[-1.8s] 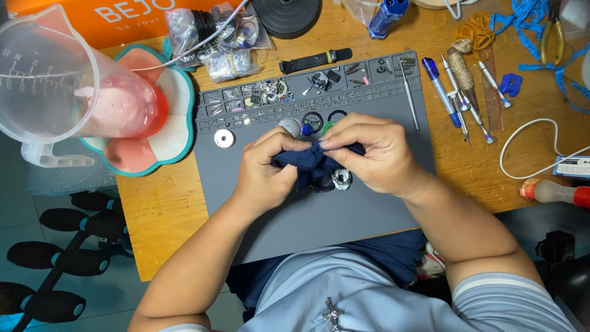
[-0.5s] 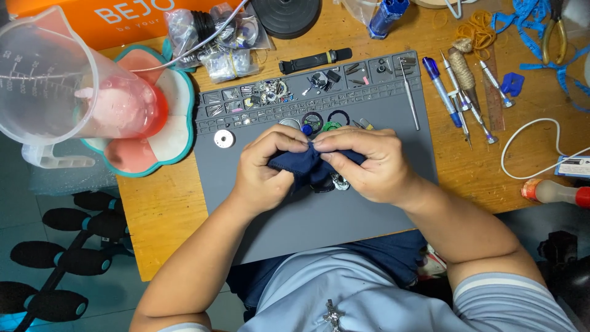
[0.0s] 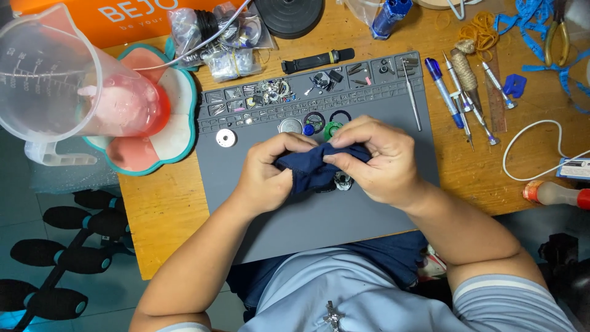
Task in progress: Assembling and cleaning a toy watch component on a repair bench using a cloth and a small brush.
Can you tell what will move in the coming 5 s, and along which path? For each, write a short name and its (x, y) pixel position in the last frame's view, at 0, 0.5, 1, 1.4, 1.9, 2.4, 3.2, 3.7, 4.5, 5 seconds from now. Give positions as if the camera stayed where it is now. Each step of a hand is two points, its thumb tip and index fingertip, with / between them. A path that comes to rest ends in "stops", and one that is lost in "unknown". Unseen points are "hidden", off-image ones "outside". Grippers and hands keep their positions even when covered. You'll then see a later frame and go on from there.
navy blue cloth: (313, 166) (310, 164) (313, 161) (310, 162) (312, 167) (316, 169) (298, 154) (315, 177) (307, 169) (313, 176)
left hand: (314, 159)/(314, 154) (311, 154)/(311, 149) (308, 151)/(310, 146) (297, 153)/(310, 147) (310, 154)/(313, 151) (303, 166)/(317, 162) (304, 149)/(306, 144) (312, 165)/(320, 168) (310, 164)/(313, 170) (296, 159)/(297, 180)
right hand: (326, 153)/(333, 145) (327, 153)/(330, 143) (327, 146)/(333, 143) (326, 144)/(322, 140) (327, 147)/(331, 145) (324, 154)/(323, 152) (329, 155)/(317, 151) (327, 165)/(331, 163) (324, 163)/(320, 162) (323, 164)/(315, 169)

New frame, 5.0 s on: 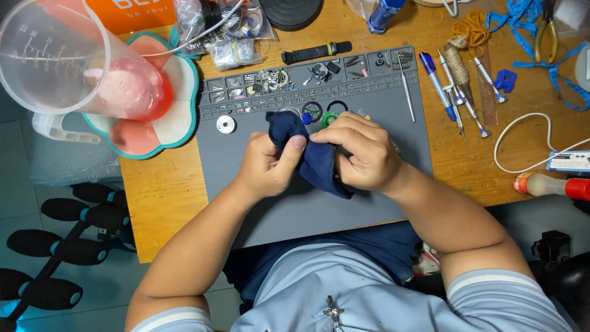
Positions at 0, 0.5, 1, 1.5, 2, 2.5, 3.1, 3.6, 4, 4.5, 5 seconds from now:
navy blue cloth: (309, 153) (306, 150) (302, 148) (306, 150) (321, 175) (312, 192) (246, 184) (238, 158) stops
round blue-patterned watch lens: hidden hidden hidden hidden (319, 152) (327, 172) (346, 96) (339, 108) (331, 117) (326, 125) (321, 126)
black and green watch case: (319, 166) (319, 166) (319, 166) (319, 166) (319, 166) (319, 166) (319, 166) (314, 162) (304, 148) (314, 121) (316, 120)
left hand: (293, 138)/(294, 159) (309, 135)/(312, 138) (295, 134)/(299, 149) (313, 140)/(303, 153) (316, 164)/(313, 177) (307, 170)/(310, 190) (239, 173)/(214, 165) (319, 197)/(304, 140) (306, 170)/(296, 132) (325, 142)/(307, 108) (309, 135)/(306, 102)
right hand: (318, 136)/(310, 140) (319, 138)/(315, 142) (316, 137)/(312, 141) (321, 136)/(318, 131) (331, 159)/(325, 145) (327, 181)/(317, 161) (346, 100)/(350, 99) (345, 108)/(345, 114) (335, 120)/(340, 109) (330, 124)/(333, 111) (327, 128)/(335, 106)

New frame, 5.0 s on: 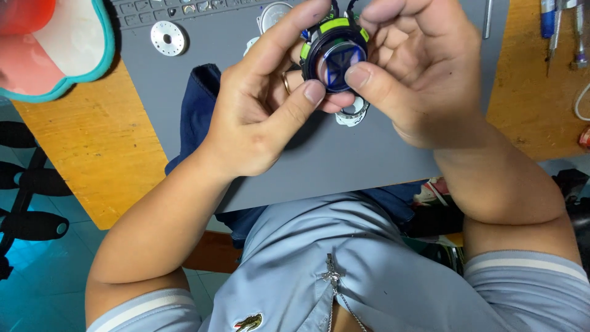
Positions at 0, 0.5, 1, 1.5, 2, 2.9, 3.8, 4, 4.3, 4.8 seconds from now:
round blue-patterned watch lens: (342, 66) (340, 68) (337, 72) (340, 76) (339, 72) (336, 75) (331, 83) (327, 75) (300, 72) (287, 65)
black and green watch case: (334, 53) (337, 57) (335, 60) (338, 64) (337, 61) (334, 65) (332, 75) (327, 71) (304, 67) (286, 59)
left hand: (320, 86)/(315, 8) (319, 90)/(318, 38) (312, 84)/(326, 80) (313, 85)/(330, 81) (313, 81)/(328, 77) (320, 84)/(330, 79) (338, 101)/(327, 77) (334, 96)/(322, 31) (311, 75)/(300, 28) (301, 64)/(290, 18)
right hand: (352, 67)/(376, 21) (348, 71)/(370, 24) (359, 68)/(366, 23) (363, 77)/(368, 29) (358, 70)/(371, 27) (351, 69)/(364, 28) (340, 87)/(348, 33) (368, 76)/(364, 39) (342, 131)/(351, 82) (345, 123)/(329, 78)

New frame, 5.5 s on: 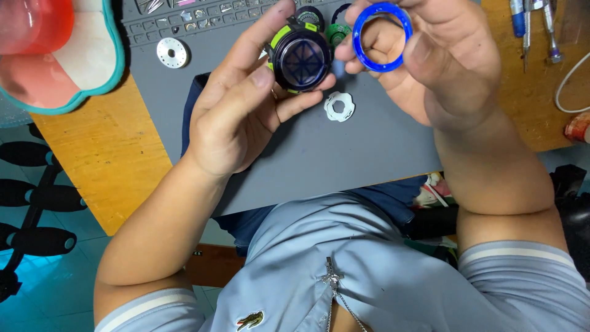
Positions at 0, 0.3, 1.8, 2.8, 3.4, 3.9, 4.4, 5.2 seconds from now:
round blue-patterned watch lens: (302, 62) (312, 72) (308, 69) (325, 80) (332, 84) (337, 82) hidden hidden
black and green watch case: (300, 58) (307, 68) (301, 64) (313, 80) (317, 84) (318, 85) (321, 89) (322, 93)
silver and blue bezel ring: (383, 38) (382, 37) (386, 46) (357, 59) (346, 78) (342, 78) (336, 83) (334, 86)
left hand: (273, 76)/(286, 11) (304, 98)/(294, 15) (303, 96)/(285, 16) (308, 110)/(296, 52) (317, 121)/(313, 52) (320, 122)/(315, 53) (320, 127)/(313, 54) (323, 131)/(314, 58)
right hand: (411, 46)/(365, 7) (419, 34)/(359, 22) (426, 57)/(371, 21) (377, 61)/(353, 30) (339, 124)/(345, 53) (332, 124)/(339, 54) (334, 125)/(340, 61) (334, 126)/(338, 66)

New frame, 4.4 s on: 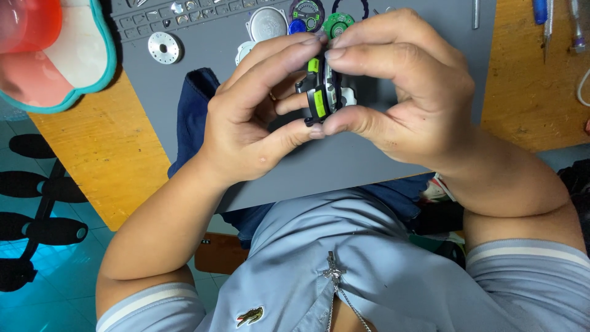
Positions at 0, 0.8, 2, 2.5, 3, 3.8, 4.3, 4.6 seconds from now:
round blue-patterned watch lens: hidden hidden (315, 69) (320, 71) (332, 81) (286, 34) (326, 86) hidden
black and green watch case: (318, 89) (318, 93) (311, 60) (317, 61) (329, 74) (282, 30) (321, 70) (316, 66)
silver and blue bezel ring: (331, 87) (331, 89) (314, 67) (319, 69) (331, 80) (285, 34) (325, 82) (321, 77)
left hand: (317, 130)/(309, 50) (321, 134)/(310, 54) (297, 81)/(286, 13) (297, 86)/(310, 52) (309, 98)/(326, 62) (287, 65)/(272, 27) (315, 103)/(310, 78) (313, 96)/(299, 81)
right hand: (331, 128)/(339, 58) (332, 129)/(336, 63) (317, 92)/(334, 41) (331, 59)/(339, 48) (341, 48)/(338, 41) (346, 97)/(353, 67) (338, 74)/(335, 47) (329, 69)/(332, 26)

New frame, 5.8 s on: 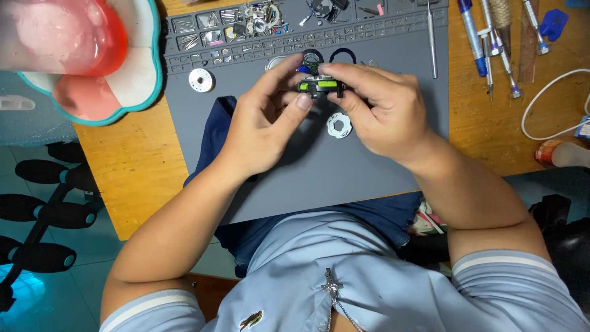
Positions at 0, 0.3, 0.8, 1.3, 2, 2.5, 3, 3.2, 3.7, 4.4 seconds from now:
round blue-patterned watch lens: hidden (307, 91) (284, 104) (271, 105) hidden hidden hidden hidden hidden hidden
black and green watch case: (321, 86) (305, 97) (283, 104) (270, 104) (289, 88) (290, 61) (298, 62) stops
silver and blue bezel ring: (321, 78) (307, 91) (283, 103) (271, 105) hidden hidden hidden hidden hidden hidden
small pink-bristled brush: (375, 104) (375, 104) (375, 104) (375, 104) (378, 55) (334, 79) (347, 80) (354, 68) (352, 68) (349, 74)
left hand: (305, 102)/(299, 58) (285, 89)/(306, 55) (290, 108)/(278, 84) (271, 92)/(292, 75) (269, 41)/(292, 59) (272, 28)/(293, 41) (284, 37)/(303, 49) (282, 36)/(298, 47) (281, 35)/(300, 44) (281, 28)/(306, 44)
right hand: (335, 88)/(327, 68) (319, 110)/(302, 100) (367, 81)/(361, 48) (396, 106)/(399, 99) (366, 77)/(381, 55) (326, 62)/(334, 64) (337, 66)/(344, 59) (343, 49)/(349, 39) (339, 52)/(343, 42) (333, 53)/(337, 44)

